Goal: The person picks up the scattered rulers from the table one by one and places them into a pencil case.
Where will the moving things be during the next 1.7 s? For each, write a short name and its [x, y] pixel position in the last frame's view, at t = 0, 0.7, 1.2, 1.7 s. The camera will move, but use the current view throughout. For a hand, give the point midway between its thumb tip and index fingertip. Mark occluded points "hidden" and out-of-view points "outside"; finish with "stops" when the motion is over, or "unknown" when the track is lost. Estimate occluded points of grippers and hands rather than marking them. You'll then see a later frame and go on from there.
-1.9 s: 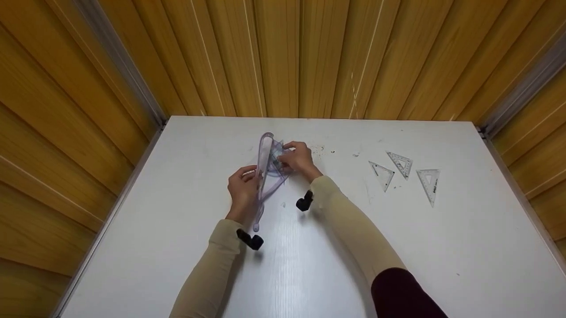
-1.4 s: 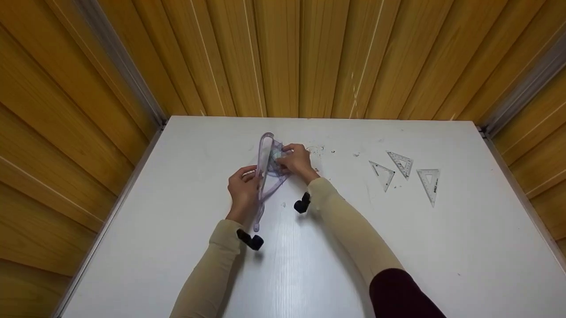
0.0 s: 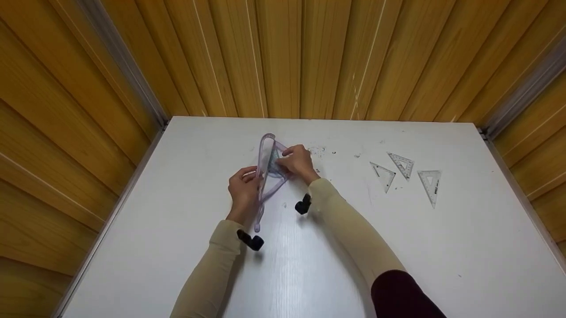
right hand: [284, 161] [288, 159] [288, 155] [299, 142]

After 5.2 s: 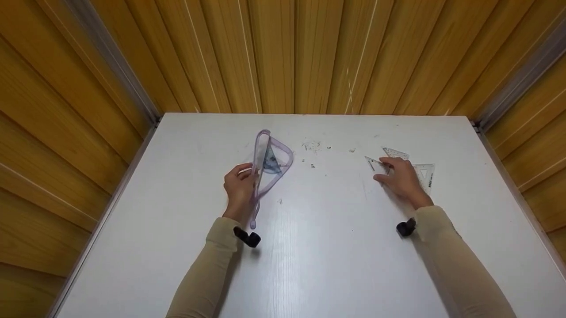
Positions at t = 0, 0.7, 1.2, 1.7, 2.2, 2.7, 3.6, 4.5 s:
small clear triangle ruler: [377, 167] [378, 168] [380, 169] [381, 170] [381, 169] [381, 164] [372, 159] [351, 151]
right hand: [383, 170] [384, 168] [388, 170] [389, 171] [390, 169] [391, 164] [381, 158] [360, 151]

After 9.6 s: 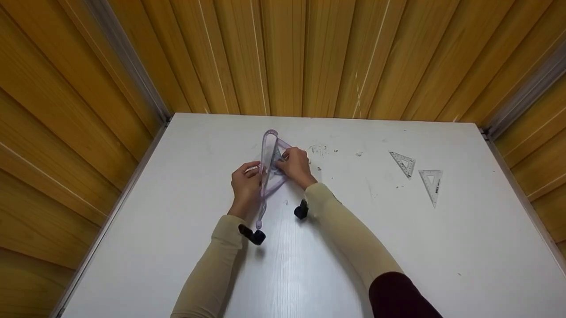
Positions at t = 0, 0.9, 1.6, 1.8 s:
right hand: [283, 164] [292, 158] [313, 155] [322, 154]

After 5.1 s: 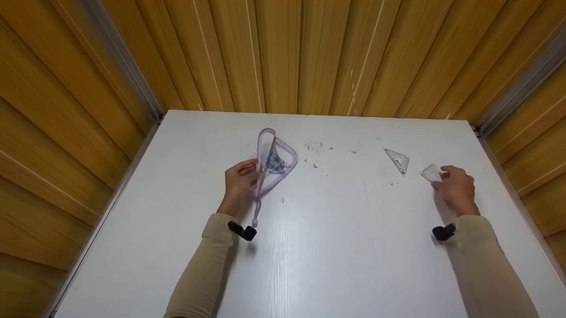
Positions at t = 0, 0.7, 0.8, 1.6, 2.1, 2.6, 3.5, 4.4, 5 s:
long clear triangle ruler: [432, 175] [435, 176] [435, 176] [441, 180] [444, 179] [441, 176] [427, 169] [405, 161] [397, 157]
right hand: [444, 178] [447, 181] [447, 181] [454, 180] [458, 177] [455, 172] [441, 164] [419, 156] [410, 152]

